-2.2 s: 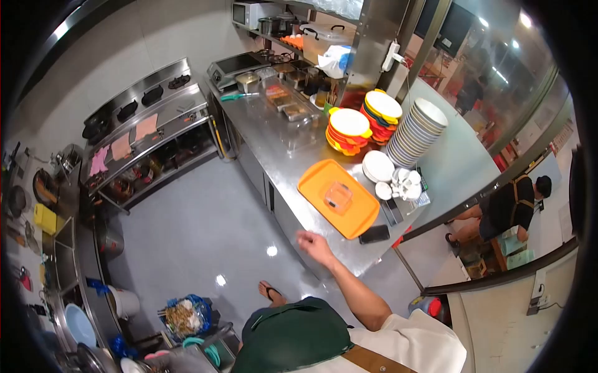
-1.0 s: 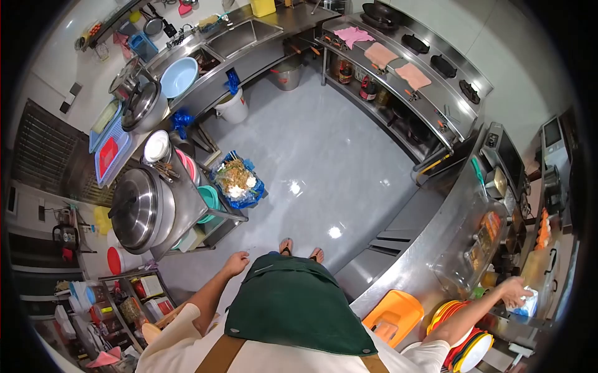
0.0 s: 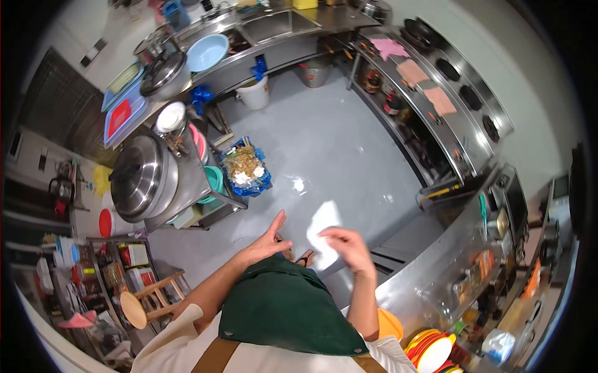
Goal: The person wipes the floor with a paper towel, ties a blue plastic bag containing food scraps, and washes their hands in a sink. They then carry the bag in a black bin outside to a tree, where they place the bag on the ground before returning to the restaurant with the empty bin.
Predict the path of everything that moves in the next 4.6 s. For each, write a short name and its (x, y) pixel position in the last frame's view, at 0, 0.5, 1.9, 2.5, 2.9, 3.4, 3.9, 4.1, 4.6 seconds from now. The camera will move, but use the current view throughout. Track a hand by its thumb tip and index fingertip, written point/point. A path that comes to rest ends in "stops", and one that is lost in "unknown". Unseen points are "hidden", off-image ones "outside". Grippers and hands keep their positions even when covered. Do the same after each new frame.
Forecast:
white paper towel: (323, 233) (225, 212) (280, 196) (242, 233) (222, 224) (217, 242) (241, 243) (228, 239) (240, 240)
left hand: (293, 243)/(282, 212) (236, 216)/(239, 210) (263, 239)/(262, 237) (222, 262)/(222, 268) (231, 274)/(229, 278) (238, 277)/(235, 279) (233, 269)/(230, 272) stops
right hand: (328, 240)/(323, 234) (259, 189)/(259, 181) (287, 188)/(286, 182) (247, 229)/(245, 230) (223, 224)/(222, 223) (221, 239)/(221, 241) (244, 239)/(245, 238) (230, 235)/(231, 235) (243, 236)/(244, 237)

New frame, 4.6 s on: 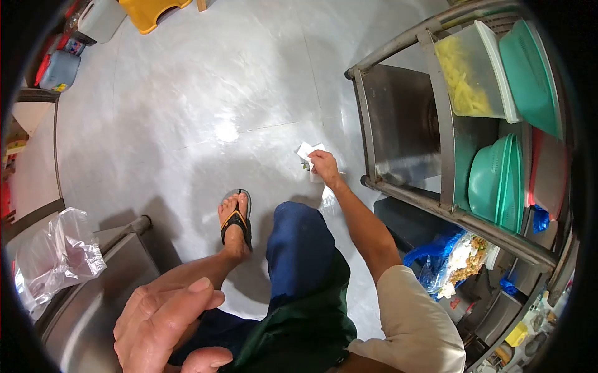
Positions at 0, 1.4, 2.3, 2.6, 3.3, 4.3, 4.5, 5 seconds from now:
white paper towel: (309, 153) (305, 156) (323, 154) (321, 153) (287, 151) (301, 195) (336, 208) (319, 211)
left hand: (237, 362)/(205, 285) (249, 358)/(225, 290) (270, 366)/(224, 291) (266, 364)/(221, 289) (250, 362)/(187, 275) (253, 345)/(216, 276) (248, 343)/(240, 290) (278, 337)/(259, 274)
right hand: (311, 158)/(307, 158) (305, 172)/(304, 157) (323, 154)/(325, 156) (330, 150)/(333, 147) (293, 152)/(291, 146) (308, 200)/(305, 198) (339, 212)/(340, 210) (321, 212)/(321, 212)

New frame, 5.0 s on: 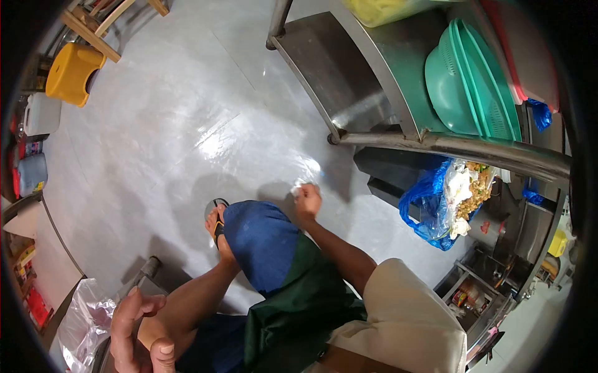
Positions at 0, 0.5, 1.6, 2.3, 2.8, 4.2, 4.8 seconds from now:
white paper towel: (298, 188) (267, 177) (188, 126) (211, 169) (314, 164) (488, 156) (488, 156)
left hand: (165, 342)/(138, 292) (167, 345)/(132, 291) (162, 347)/(134, 306) (161, 344)/(130, 301) (241, 320)/(213, 259) (402, 320)/(392, 310) (409, 215)/(397, 206)
right hand: (301, 188)/(301, 189) (269, 186)/(267, 177) (185, 129)/(182, 124) (212, 170)/(209, 171) (318, 171)/(321, 164) (514, 203)/(510, 201) (480, 148)/(469, 159)

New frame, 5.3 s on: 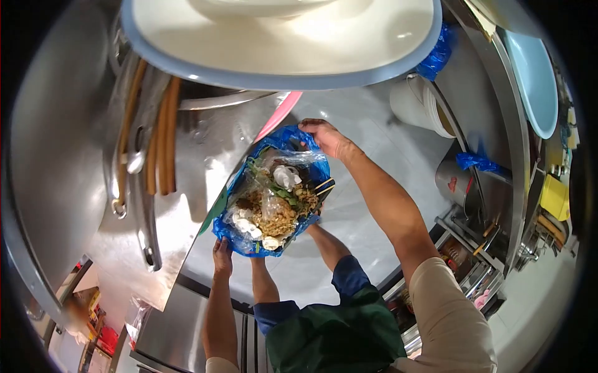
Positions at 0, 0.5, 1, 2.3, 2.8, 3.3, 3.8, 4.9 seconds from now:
blue plastic bag of food scraps: (273, 194) (263, 211) (266, 217) (260, 242) (259, 258) (256, 247) (260, 243) (261, 234)
left hand: (225, 238)/(228, 232) (210, 247)/(215, 250) (256, 275)/(257, 272) (241, 289)/(254, 290) (245, 303)/(261, 306) (280, 266)/(279, 244) (303, 265)/(286, 243) (286, 241)/(282, 230)
right hand: (299, 128)/(297, 128) (290, 165)/(284, 165) (324, 170)/(325, 163) (306, 223)/(307, 212) (301, 248)/(311, 229) (294, 257)/(303, 233) (306, 255)/(305, 246) (294, 226)/(293, 225)

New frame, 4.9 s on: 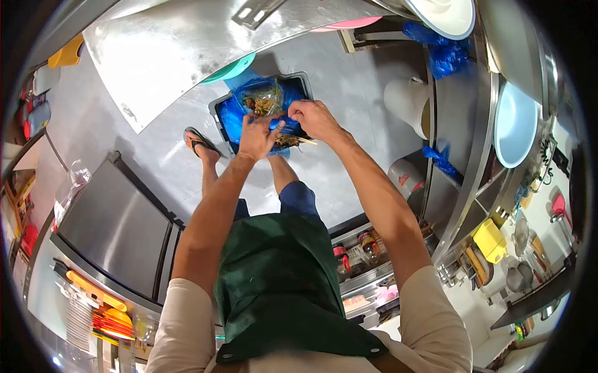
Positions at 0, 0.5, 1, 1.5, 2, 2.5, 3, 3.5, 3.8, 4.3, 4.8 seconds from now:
blue plastic bag of food scraps: (263, 112) (265, 110) (263, 112) (261, 112) (265, 116) (267, 118) (272, 122) (265, 119) stops
left hand: (283, 124)/(280, 117) (274, 133)/(276, 124) (272, 139)/(271, 129) (273, 130)/(267, 120) (227, 90)/(217, 91) (241, 87)/(236, 88) (246, 104)/(246, 100) (260, 115)/(261, 109) (264, 132)/(266, 124) (265, 133)/(269, 125) (252, 143)/(252, 126)
right hand: (296, 115)/(294, 115) (280, 130)/(279, 119) (283, 126)/(282, 121) (284, 129)/(285, 121) (311, 160)/(314, 150) (286, 163)/(285, 163) (291, 168)/(290, 168) (282, 137)/(281, 139) (288, 132)/(290, 132) (283, 136)/(289, 127) (283, 132)/(285, 131)

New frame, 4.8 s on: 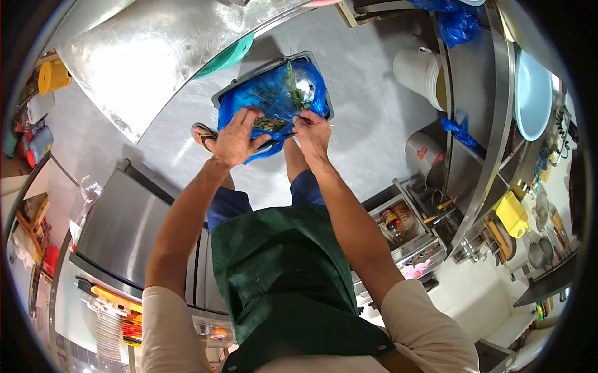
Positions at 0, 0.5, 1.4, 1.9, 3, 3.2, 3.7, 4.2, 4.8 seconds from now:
left hand: (264, 132)/(261, 114) (270, 119)/(287, 111) (274, 128)/(279, 115) (277, 114)/(275, 111) (267, 119)/(270, 116) (266, 117)/(268, 114) (260, 100)/(259, 98) (275, 104)/(274, 103) (272, 108)/(272, 108)
right hand: (295, 117)/(298, 115) (282, 126)/(285, 123) (280, 107)/(279, 97) (283, 113)/(284, 110) (278, 119)/(276, 125) (281, 115)/(279, 121) (294, 124)/(293, 126) (281, 108)/(286, 109) (281, 108)/(282, 107)

